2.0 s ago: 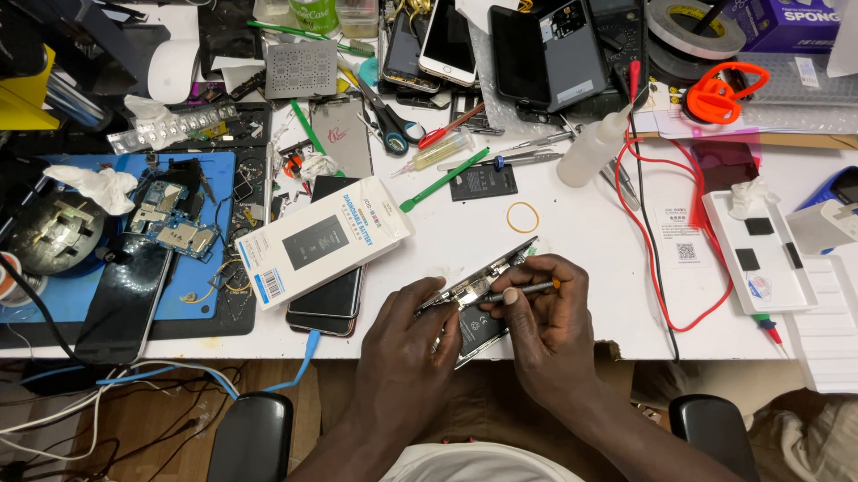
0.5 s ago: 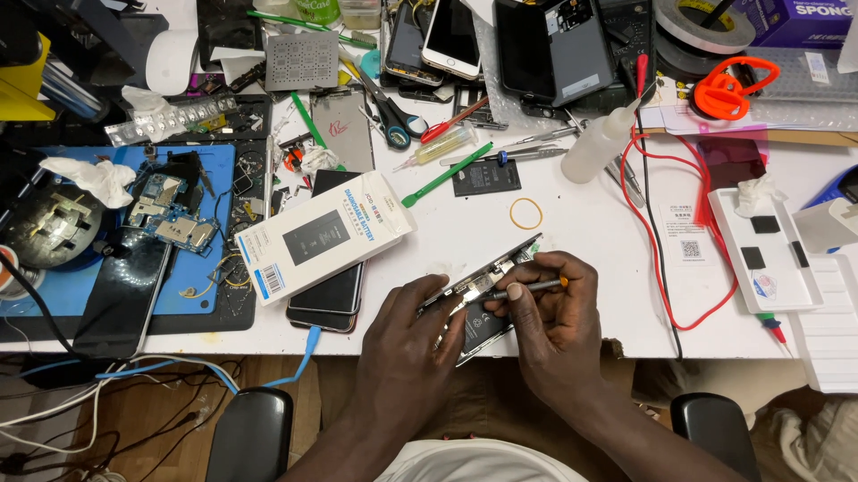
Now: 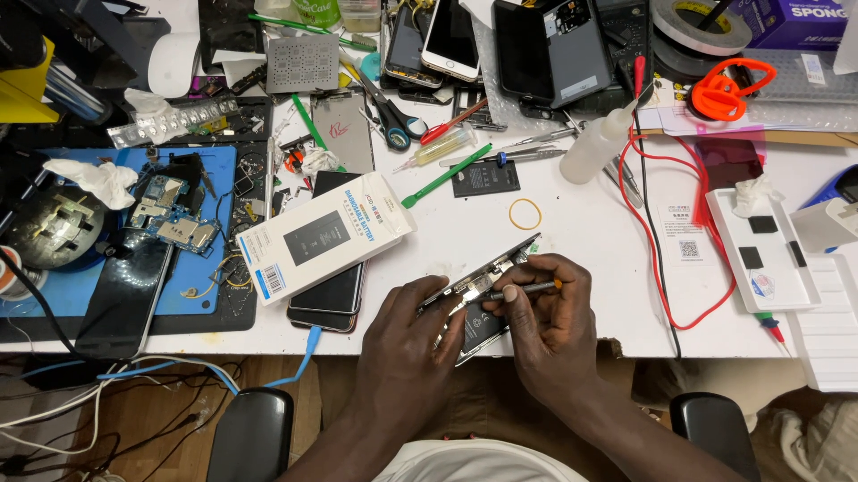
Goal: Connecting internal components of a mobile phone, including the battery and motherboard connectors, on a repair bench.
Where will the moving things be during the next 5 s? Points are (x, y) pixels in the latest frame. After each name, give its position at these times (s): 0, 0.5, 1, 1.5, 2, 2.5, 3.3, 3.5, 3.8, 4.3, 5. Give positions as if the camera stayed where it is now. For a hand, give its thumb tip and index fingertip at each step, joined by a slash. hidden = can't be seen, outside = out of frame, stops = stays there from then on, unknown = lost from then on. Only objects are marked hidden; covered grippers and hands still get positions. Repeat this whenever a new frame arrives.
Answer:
left hand: (460, 310)/(462, 293) (490, 352)/(463, 296) (490, 345)/(462, 293) (479, 330)/(461, 299) (481, 329)/(460, 300) (481, 329)/(462, 298) (473, 320)/(459, 302) (468, 319)/(459, 303) (466, 316)/(461, 308) stops
right hand: (510, 293)/(531, 264) (499, 305)/(505, 290) (512, 296)/(533, 266) (506, 305)/(523, 276) (506, 302)/(524, 274) (508, 296)/(527, 268) (517, 294)/(536, 270) (515, 301)/(532, 274) (515, 301)/(532, 276) (514, 295)/(536, 269) (516, 290)/(538, 262)

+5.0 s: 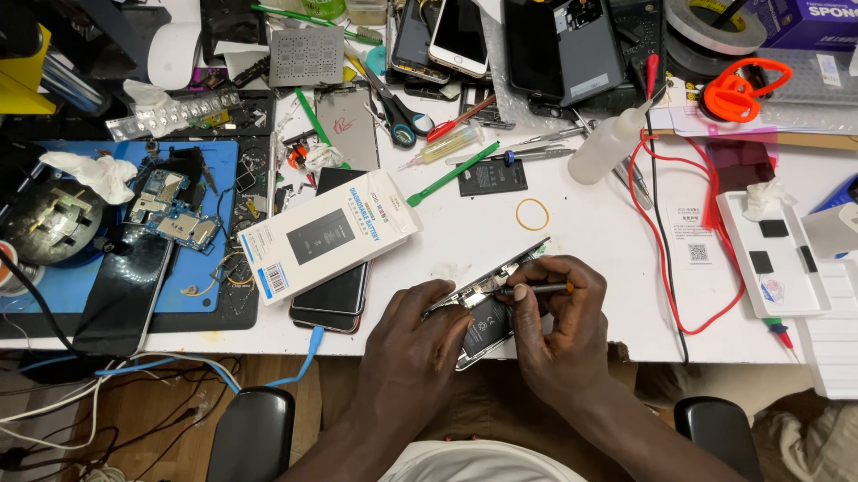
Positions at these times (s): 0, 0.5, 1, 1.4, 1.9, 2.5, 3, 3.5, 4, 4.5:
precision screwdriver with orange cap: (540, 288) (535, 284) (531, 296) (537, 298) (537, 299) (536, 300) (534, 300) (534, 300) (535, 299) (528, 301)
right hand: (523, 293)/(546, 265) (515, 290)/(537, 258) (515, 303)/(535, 271) (520, 302)/(545, 272) (520, 304)/(545, 278) (520, 305)/(543, 278) (518, 307)/(540, 278) (518, 305)/(541, 278) (520, 305)/(545, 277) (514, 308)/(534, 278)

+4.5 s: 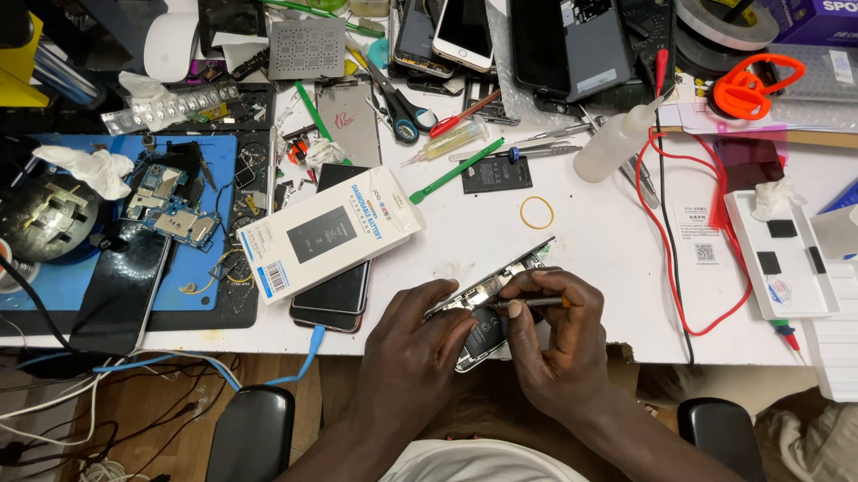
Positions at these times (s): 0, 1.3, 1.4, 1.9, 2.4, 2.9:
opened smartphone with exposed battery: (489, 312) (477, 323) (476, 324) (478, 322) (487, 312) (507, 311)
precision screwdriver with orange cap: (534, 303) hidden hidden hidden hidden (610, 222)
right hand: (519, 309)/(540, 279) (475, 298)/(448, 265) (477, 299)/(449, 264) (481, 297)/(456, 261) (515, 312)/(506, 300) (612, 255)/(614, 246)

